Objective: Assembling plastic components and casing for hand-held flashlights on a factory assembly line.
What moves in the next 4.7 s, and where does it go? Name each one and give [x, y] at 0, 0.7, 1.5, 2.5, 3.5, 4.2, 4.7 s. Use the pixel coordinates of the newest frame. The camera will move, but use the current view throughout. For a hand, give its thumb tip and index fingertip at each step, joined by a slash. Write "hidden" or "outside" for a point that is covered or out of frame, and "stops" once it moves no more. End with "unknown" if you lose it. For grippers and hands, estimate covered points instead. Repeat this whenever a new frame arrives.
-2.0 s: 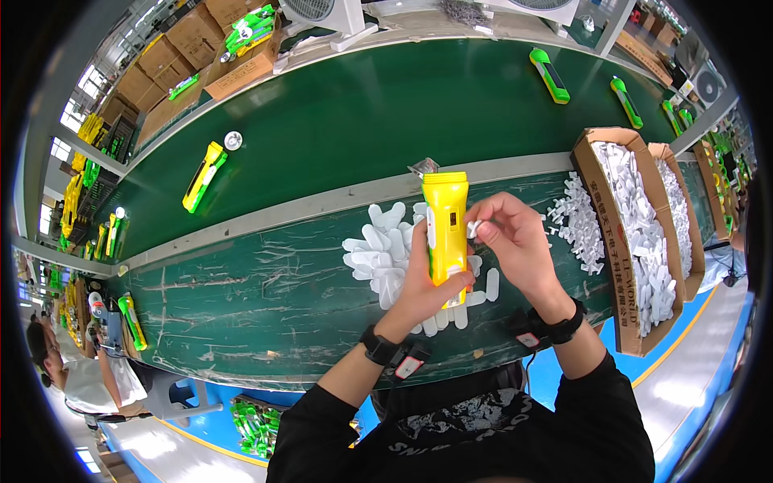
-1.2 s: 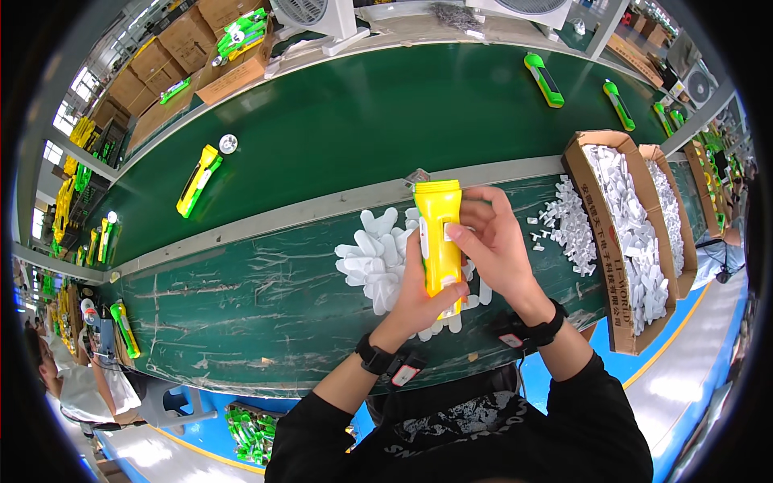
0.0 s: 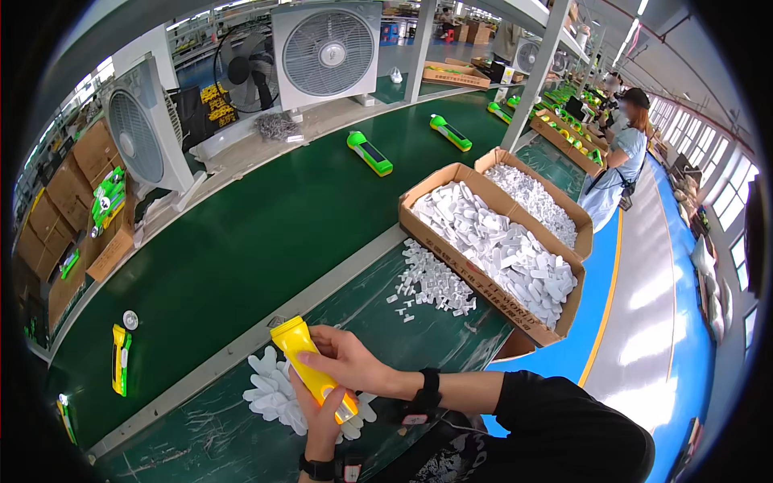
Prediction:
yellow and green flashlight with yellow switch side: [312, 366] [311, 367] [258, 273] [233, 253] stops
green and yellow flashlight with green switch side: [121, 359] [121, 359] [121, 359] [130, 349] [211, 363] [249, 382] [248, 370]
left hand: [340, 387]/[301, 353] [338, 389]/[300, 355] [290, 302]/[249, 265] [136, 338]/[114, 329] [183, 329]/[212, 323] [250, 357]/[270, 336] [267, 365]/[270, 337]
right hand: [302, 355]/[295, 336] [302, 360]/[295, 335] [399, 308]/[386, 311] [413, 339]/[410, 313] [373, 361]/[361, 346] [304, 399]/[286, 361] [317, 373]/[309, 347]

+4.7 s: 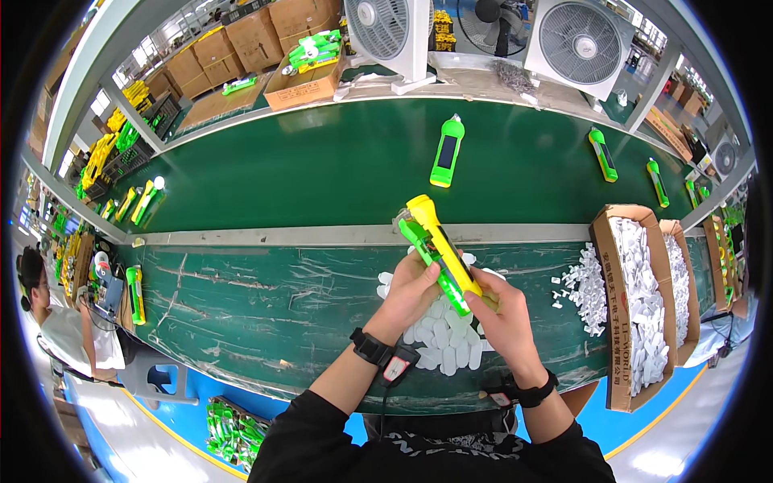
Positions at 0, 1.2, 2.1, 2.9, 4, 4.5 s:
green and yellow flashlight with green switch side: [440, 254] [441, 259] [438, 257] [427, 263] [430, 263] [420, 250]
white oval plastic cover: hidden hidden hidden hidden [443, 266] [422, 257]
left hand: [436, 262]/[447, 242] [444, 263]/[454, 241] [434, 261]/[452, 234] [451, 270]/[446, 242] [459, 276]/[447, 242] [465, 278]/[443, 236]
right hand: [467, 297]/[474, 272] [484, 291]/[483, 272] [484, 284]/[481, 269] [493, 302]/[492, 283] [451, 268]/[455, 261] [433, 263]/[439, 262]

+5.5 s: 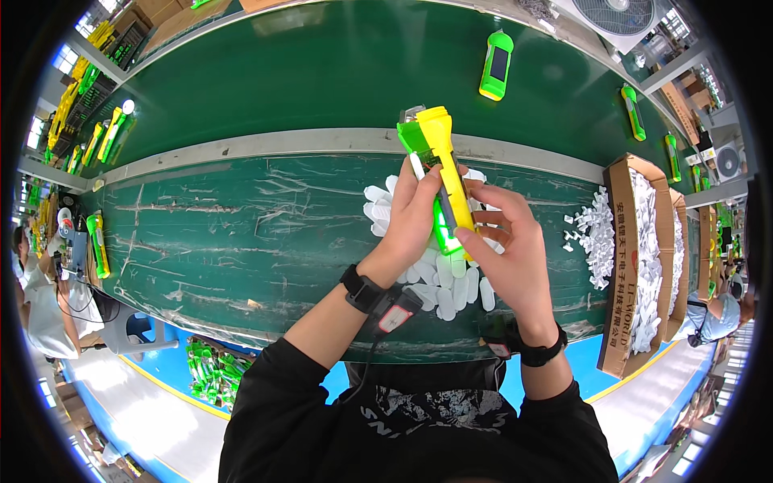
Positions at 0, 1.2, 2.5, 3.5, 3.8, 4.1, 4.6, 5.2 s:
green and yellow flashlight with green switch side: [441, 184] [442, 174] [472, 236] [482, 221] [479, 220] [481, 225] [453, 218] [455, 205]
white oval plastic cover: [418, 167] [424, 169] hidden [472, 202] [466, 203] [468, 206] [470, 209] [462, 194]
small white switch button: hidden hidden hidden [499, 210] [493, 205] [491, 209] [447, 195] [439, 177]
left hand: [435, 169]/[444, 156] [438, 167]/[455, 155] [467, 250]/[499, 210] [490, 240]/[496, 180] [488, 239]/[491, 176] [486, 241]/[491, 179] [455, 195]/[475, 202] [440, 174]/[470, 182]
right hand: [464, 234]/[476, 191] [456, 224]/[470, 193] [561, 252]/[565, 244] [502, 211]/[506, 201] [501, 201]/[516, 170] [494, 206]/[512, 172] [575, 149]/[523, 139] [591, 164]/[550, 123]

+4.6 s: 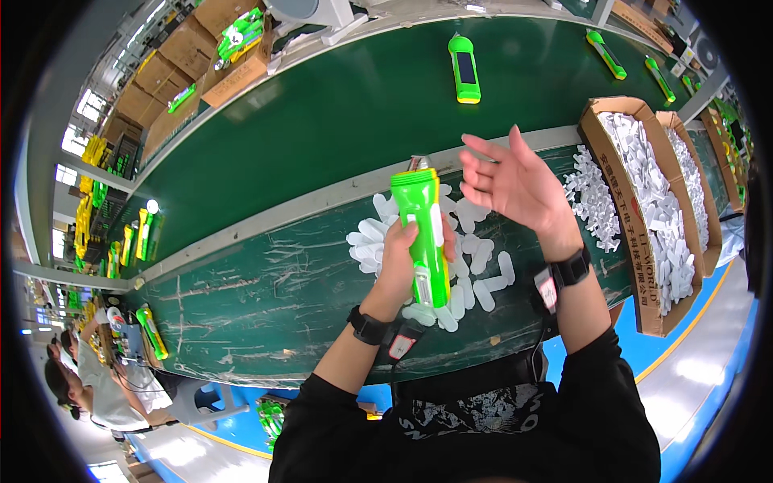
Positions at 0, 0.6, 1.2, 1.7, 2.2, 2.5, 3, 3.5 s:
green and yellow flashlight with green switch side: [423, 238] [424, 224] [376, 183] [385, 139] [393, 138] [392, 111] [404, 59] [429, 73]
white oval plastic cover: [436, 225] [416, 216] [391, 174] [367, 137] [365, 137] [365, 106] hidden hidden
small white switch button: [411, 220] [389, 209] [364, 158] [342, 127] [335, 125] [386, 101] hidden hidden
left hand: [412, 218]/[443, 215] [385, 208]/[424, 202] [339, 189]/[376, 170] [337, 201]/[369, 120] [335, 204]/[370, 104] [390, 149]/[376, 99] [405, 97]/[383, 51] [409, 72]/[376, 50]
right hand: [517, 126]/[466, 139] [551, 130]/[488, 112] [543, 132]/[488, 116] [536, 134]/[483, 120] [534, 131]/[482, 119] [532, 133]/[482, 121] [533, 132]/[484, 121] [538, 132]/[495, 120]

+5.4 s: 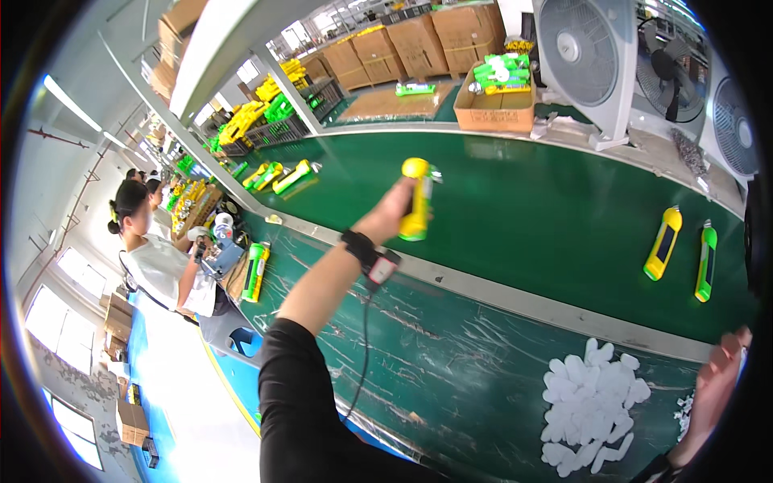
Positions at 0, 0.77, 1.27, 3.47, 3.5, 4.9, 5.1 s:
green and yellow flashlight with green switch side: [417, 199] [723, 340] [715, 310] [702, 336] [701, 336] [692, 353] [687, 348]
left hand: [414, 177]/[426, 187] [669, 290]/[671, 272] [660, 274]/[666, 248] [675, 335]/[668, 298] [678, 337]/[670, 301] [679, 337]/[667, 297] [672, 310]/[654, 263]

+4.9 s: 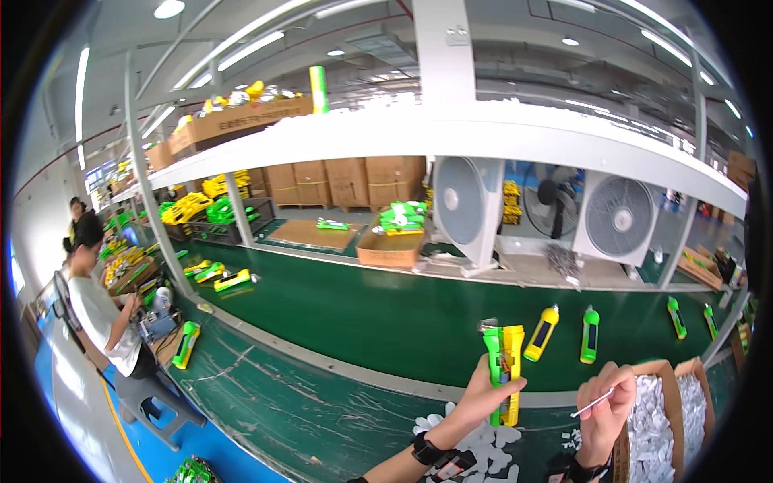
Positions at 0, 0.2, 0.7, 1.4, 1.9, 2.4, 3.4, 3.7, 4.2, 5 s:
green and yellow flashlight with green switch side: [504, 373] [474, 354] [420, 344] [436, 338] [448, 347] [457, 348] [501, 349] [498, 348] [479, 349] [481, 349]
white oval plastic cover: [592, 403] [606, 354] hidden hidden hidden hidden hidden hidden hidden hidden
white oval plastic cover: hidden hidden hidden hidden hidden [541, 398] [504, 362] [499, 362] [461, 344] [455, 339]
left hand: [523, 380]/[508, 359] [495, 360]/[481, 337] [437, 345]/[424, 323] [451, 335]/[439, 312] [460, 344]/[448, 322] [468, 341]/[461, 325] [519, 373]/[505, 343] [520, 372]/[502, 341] [480, 339]/[482, 331] [468, 336]/[471, 319]
right hand: [598, 399]/[607, 390] [612, 361]/[634, 337] [372, 93]/[372, 84] [514, 462]/[517, 448] [483, 464]/[490, 446] [541, 398]/[549, 392] [507, 360]/[511, 361] [503, 364]/[508, 364] [503, 378]/[514, 344] [498, 376]/[504, 353]

